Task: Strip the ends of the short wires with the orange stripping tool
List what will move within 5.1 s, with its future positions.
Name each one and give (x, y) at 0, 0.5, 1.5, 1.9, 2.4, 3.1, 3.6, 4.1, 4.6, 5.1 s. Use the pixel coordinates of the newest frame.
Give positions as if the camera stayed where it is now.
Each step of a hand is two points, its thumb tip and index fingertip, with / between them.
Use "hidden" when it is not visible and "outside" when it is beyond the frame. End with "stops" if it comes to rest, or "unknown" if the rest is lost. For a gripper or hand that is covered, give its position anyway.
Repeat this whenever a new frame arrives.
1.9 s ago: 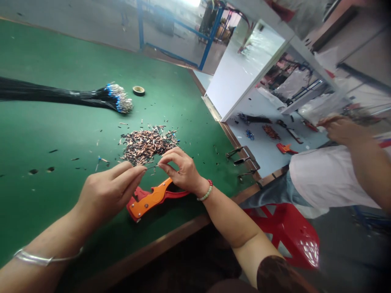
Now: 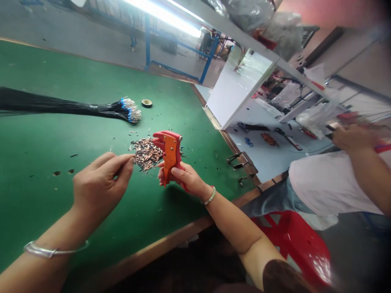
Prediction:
orange and red wire stripper: (170, 158) (165, 163) (162, 163) (163, 160) (172, 165) (171, 169) (171, 167) (172, 164) (171, 167) (172, 167)
thin black wire with blue connector: (134, 155) (153, 167) (100, 180) (99, 179) (144, 158) (147, 167) (145, 160) (140, 159) (145, 160) (111, 150)
left hand: (133, 159)/(134, 157) (147, 172)/(152, 167) (151, 174)/(153, 174) (148, 171)/(151, 169) (135, 165)/(141, 161) (139, 167)/(148, 169) (140, 165)/(145, 164) (135, 162)/(139, 165) (136, 162)/(141, 164) (138, 165)/(142, 166)
right hand: (169, 171)/(159, 167) (163, 181)/(153, 173) (163, 180)/(161, 181) (165, 173)/(160, 171) (175, 182)/(162, 179) (172, 185)/(163, 190) (168, 182)/(162, 186) (170, 177)/(161, 178) (173, 183)/(158, 182) (173, 180)/(161, 185)

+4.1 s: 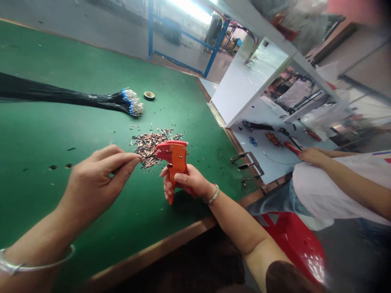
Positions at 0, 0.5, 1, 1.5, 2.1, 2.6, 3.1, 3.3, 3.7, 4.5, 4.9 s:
orange and red wire stripper: (177, 164) (175, 167) (176, 167) (178, 165) (180, 160) (177, 164) (176, 168) (176, 167) (176, 167) (180, 162) (163, 195)
thin black wire with blue connector: (142, 157) (148, 158) (111, 146) (111, 145) (72, 142) (64, 168) (71, 168) (73, 164) (74, 164) (69, 167) (50, 171)
right hand: (174, 177)/(163, 176) (177, 184)/(161, 182) (177, 180)/(164, 185) (171, 179)/(166, 183) (178, 174)/(163, 172) (178, 182)/(162, 178) (177, 184)/(161, 182) (176, 182)/(161, 183) (173, 181)/(164, 184) (176, 177)/(165, 172) (165, 200)/(161, 184)

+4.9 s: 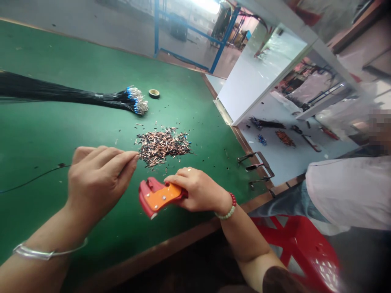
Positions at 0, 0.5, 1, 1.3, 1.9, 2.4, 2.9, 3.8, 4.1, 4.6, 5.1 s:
orange and red wire stripper: (166, 195) (167, 192) (167, 192) (167, 192) (167, 192) (167, 192) (167, 192) (165, 194) (165, 183) (179, 156) (169, 163)
thin black wire with blue connector: (52, 171) (96, 173) (111, 166) (114, 167) (109, 166) (112, 166) (95, 159) (65, 167) (55, 167) (76, 183) (83, 185)
left hand: (134, 160)/(137, 159) (156, 174)/(158, 175) (156, 176)/(159, 178) (157, 179)/(159, 178) (154, 175)/(156, 176) (154, 178)/(157, 179) (145, 166)/(144, 168) (128, 153)/(129, 153) (118, 146)/(119, 146) (144, 165)/(144, 162) (154, 173)/(155, 169)
right hand: (168, 200)/(164, 185) (162, 178)/(165, 170) (168, 172)/(168, 175) (169, 171)/(169, 174) (180, 157)/(175, 154) (167, 173)/(170, 177) (183, 154)/(179, 152) (178, 204)/(173, 179) (178, 189)/(174, 174) (175, 176)/(165, 163) (167, 191)/(157, 173)

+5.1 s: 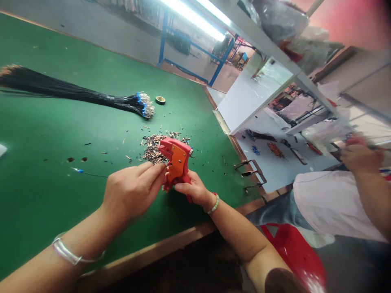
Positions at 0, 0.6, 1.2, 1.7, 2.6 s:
orange and red wire stripper: (178, 163) (179, 165) (177, 164) (208, 151) (172, 198)
thin black wire with blue connector: (103, 177) (106, 178) (108, 178) (95, 168) (117, 151)
left hand: (164, 171)/(164, 167) (166, 173)/(165, 173) (166, 171)/(164, 172) (148, 157)/(150, 152) (149, 165)/(153, 162)
right hand: (173, 189)/(164, 173) (170, 185)/(167, 179) (169, 182)/(170, 182) (201, 161)/(193, 155) (162, 172)/(168, 147)

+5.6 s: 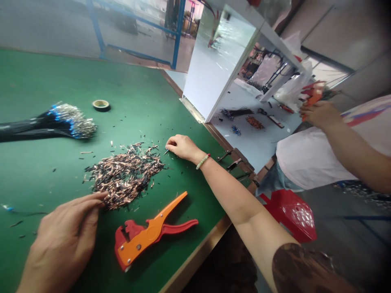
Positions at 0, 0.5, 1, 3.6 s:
short wire offcut with blue connector: (167, 151) (169, 147) (169, 146) (172, 146)
right hand: (169, 145)/(167, 147) (169, 146)/(168, 148) (176, 146)/(175, 147) (163, 154)/(167, 165)

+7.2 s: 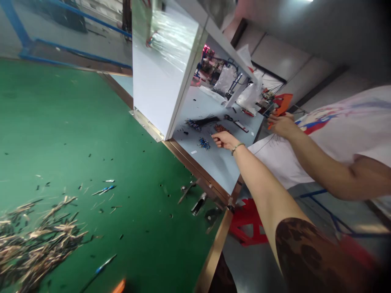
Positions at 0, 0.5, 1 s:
thin black wire with blue connector: (211, 136) (229, 133) hidden
right hand: (209, 131)/(209, 132) (226, 136)/(240, 138) unknown

